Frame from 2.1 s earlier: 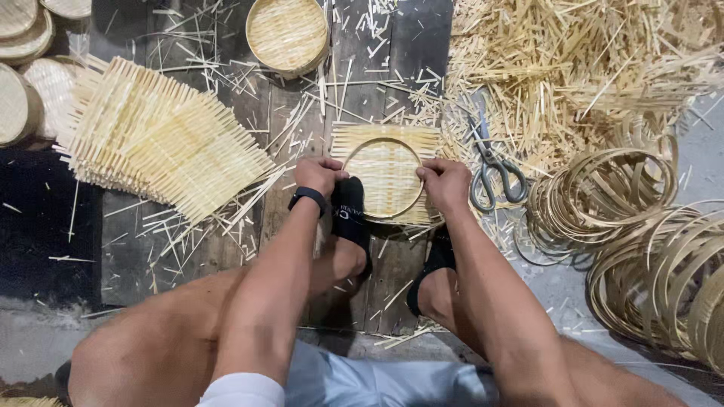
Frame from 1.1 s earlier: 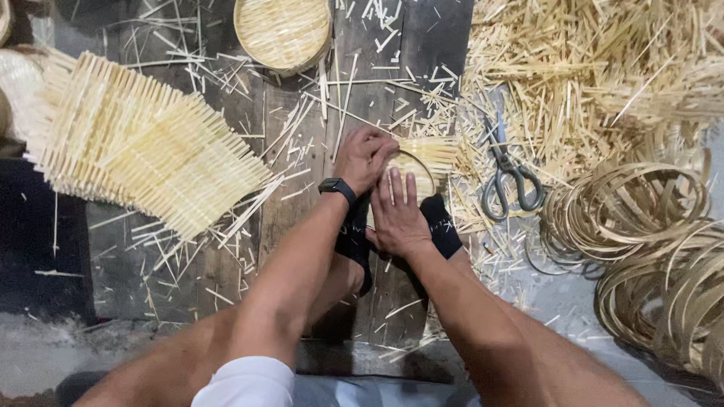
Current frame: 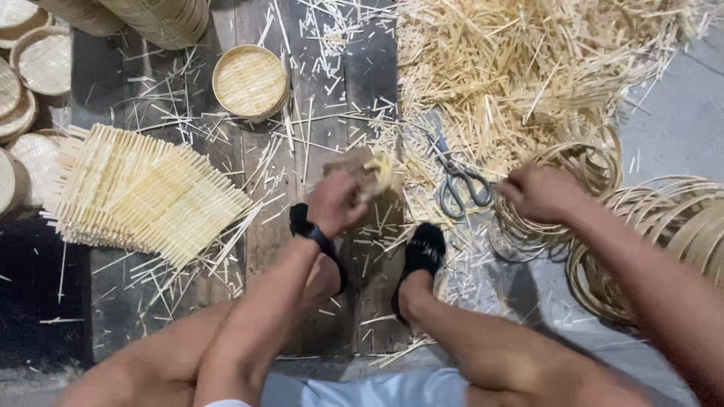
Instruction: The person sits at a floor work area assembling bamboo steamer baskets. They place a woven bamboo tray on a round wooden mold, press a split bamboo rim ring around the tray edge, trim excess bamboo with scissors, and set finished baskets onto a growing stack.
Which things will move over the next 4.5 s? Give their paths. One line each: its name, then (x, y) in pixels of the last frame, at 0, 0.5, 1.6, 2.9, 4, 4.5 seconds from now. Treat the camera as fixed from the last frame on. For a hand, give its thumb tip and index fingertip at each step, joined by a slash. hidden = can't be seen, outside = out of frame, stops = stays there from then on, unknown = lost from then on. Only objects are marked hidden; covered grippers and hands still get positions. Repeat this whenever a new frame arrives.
large metal scissors: (452, 173) (450, 181) (409, 187) (416, 191) (413, 194) (407, 189)
round wooden mold: (364, 175) (350, 194) (364, 199) (362, 201) (357, 199) (358, 205)
woven bamboo tray mat: (378, 174) (379, 187) (394, 207) (338, 176) hidden hidden
left hand: (361, 202)/(360, 188) (368, 213)/(347, 168) (370, 222)/(362, 173) (356, 221)/(365, 176) (375, 211)/(340, 171) (368, 225)/(369, 179)
right hand: (501, 189)/(519, 196) (450, 211)/(464, 185) (425, 195)/(441, 189) (421, 203)/(440, 194) (425, 195)/(437, 186) (421, 200)/(431, 182)

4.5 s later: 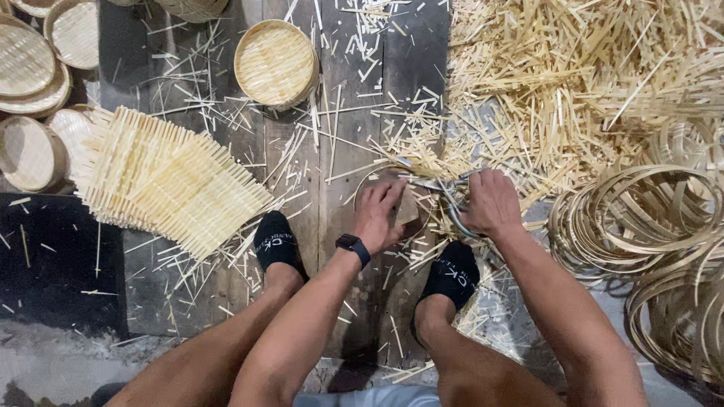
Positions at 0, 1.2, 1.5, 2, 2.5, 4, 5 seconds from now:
large metal scissors: (448, 191) (457, 198) (508, 171) stops
round wooden mold: (390, 205) (391, 208) (395, 215) (402, 227) (402, 227) (421, 224) (433, 250)
woven bamboo tray mat: hidden hidden hidden hidden hidden (387, 200) (273, 54)
split bamboo rim ring: hidden hidden hidden (403, 224) (401, 224) (388, 200) (277, 55)
left hand: (399, 230)/(404, 180) (391, 246)/(416, 214) (396, 203)/(380, 180) (401, 187)/(400, 187) (372, 209)/(364, 207) (355, 190)/(365, 201) (285, 112)/(292, 96)
right hand: (463, 205)/(478, 184) (469, 208)/(475, 194) (508, 191)/(522, 185) (432, 213)/(437, 213) (433, 227)/(438, 230) (445, 207)/(422, 211) (455, 248)/(439, 234)

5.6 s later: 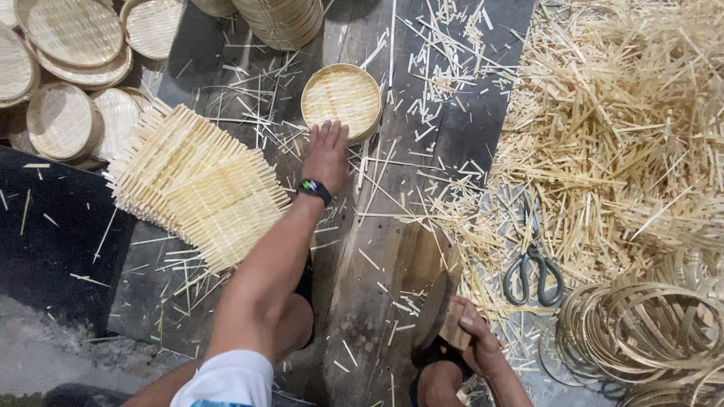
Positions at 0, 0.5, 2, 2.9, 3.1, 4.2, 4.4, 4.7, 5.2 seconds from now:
round wooden mold: (443, 319) (415, 261) hidden hidden hidden hidden hidden hidden hidden
woven bamboo tray mat: (228, 207) (228, 207) (394, 268) (419, 282) stops
split bamboo rim ring: hidden hidden hidden outside outside (442, 288) (441, 282) (442, 282) (420, 256)
left hand: (334, 154)/(344, 128) (389, 241)/(379, 223) (358, 265)/(353, 251) (349, 240)/(343, 226) (456, 283)/(461, 263) (396, 222)/(397, 243) (398, 227)/(387, 250) (393, 230)/(388, 254) (376, 233)/(375, 233)
right hand: (463, 319)/(448, 298) (453, 255)/(442, 265) (438, 283)/(455, 273) outside outside (516, 251)/(493, 274) (512, 245)/(516, 276) (519, 249)/(508, 278) (461, 260)/(464, 255)

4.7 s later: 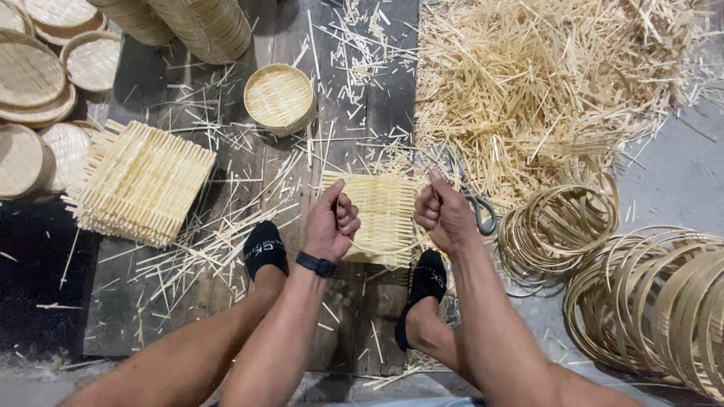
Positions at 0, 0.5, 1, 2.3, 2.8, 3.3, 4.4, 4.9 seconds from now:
woven bamboo tray mat: (373, 219) (373, 219) (373, 219) (373, 219) (374, 204) (371, 202) (372, 224) (377, 222)
split bamboo rim ring: (387, 215) (371, 212) (365, 225) (366, 224) (376, 220) (377, 217) (372, 227) hidden
left hand: (340, 184)/(339, 204) (329, 200)/(329, 201) (331, 218)/(325, 213) (337, 202)/(329, 200) (368, 191)/(369, 187) (366, 186)/(368, 185) (359, 184)/(351, 203) (371, 201)/(358, 202)
right hand: (436, 171)/(434, 198) (405, 207)/(407, 205) (397, 218)/(404, 211) (393, 218)/(389, 192) (352, 259)/(360, 218) (351, 255)/(355, 215) (486, 177)/(490, 190) (539, 251)/(540, 265)

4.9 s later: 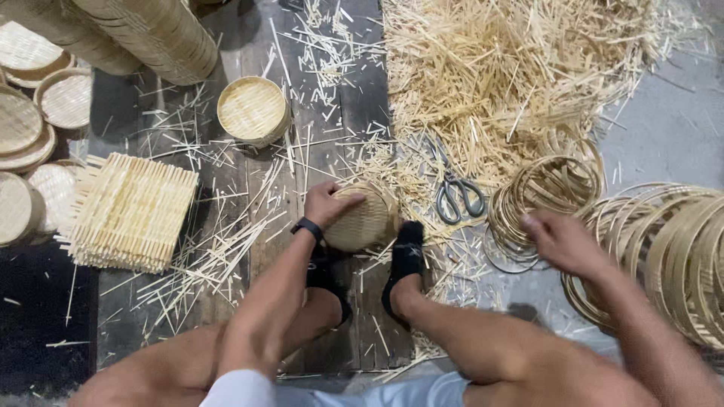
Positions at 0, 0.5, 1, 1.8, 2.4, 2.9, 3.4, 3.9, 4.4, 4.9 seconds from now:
large metal scissors: (450, 181) (445, 182) (451, 223) (401, 211) stops
round wooden mold: (359, 219) (344, 206) (355, 213) (355, 210) (358, 210) (355, 210) (351, 211) (357, 210) (354, 211) (347, 206)
woven bamboo tray mat: (362, 215) (374, 214) (384, 221) (381, 223) (335, 208) hidden hidden hidden hidden hidden
left hand: (357, 196)/(345, 198) (341, 244)/(327, 221) (358, 245)/(370, 204) (360, 247)/(357, 203) (364, 240)/(356, 199) (359, 240)/(364, 201) (366, 241)/(369, 211) (372, 237)/(355, 199) (356, 239)/(354, 201) (367, 239)/(357, 199)
right hand: (526, 222)/(529, 236) (444, 211)/(464, 197) (442, 236)/(456, 241) (419, 219)/(427, 211) (416, 225)/(429, 207) (416, 222)/(431, 215) (413, 222)/(430, 207) (415, 221)/(429, 206) (417, 226)/(432, 220) (421, 218)/(428, 211)

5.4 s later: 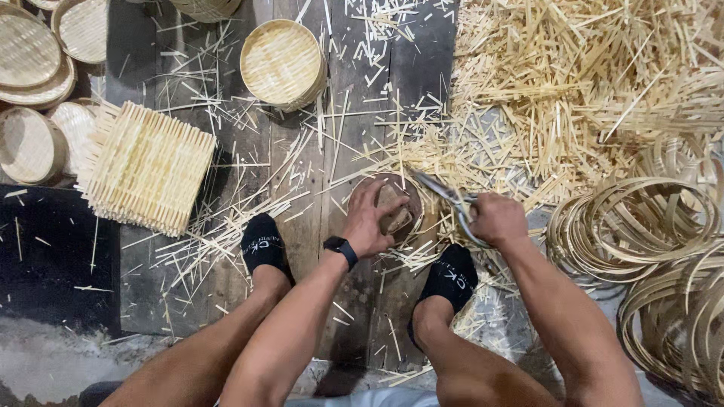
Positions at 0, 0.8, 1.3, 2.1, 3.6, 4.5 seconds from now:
large metal scissors: (457, 201) (495, 183) stops
round wooden mold: (388, 207) (406, 224) (406, 224) (406, 224) (432, 248) (436, 249)
woven bamboo tray mat: hidden hidden hidden hidden (354, 196) (286, 59)
split bamboo rim ring: hidden (407, 222) (401, 227) (399, 216) (354, 196) (286, 59)
left hand: (392, 241)/(405, 199) (401, 192)/(399, 184) (375, 214)/(368, 210) (383, 231)/(383, 227) (378, 238)/(379, 214) (295, 105)/(304, 87)
right hand: (475, 212)/(482, 218) (434, 211)/(440, 212) (435, 227)/(437, 229) (428, 239)/(425, 242) (444, 256)/(439, 238) (454, 257)/(444, 241)

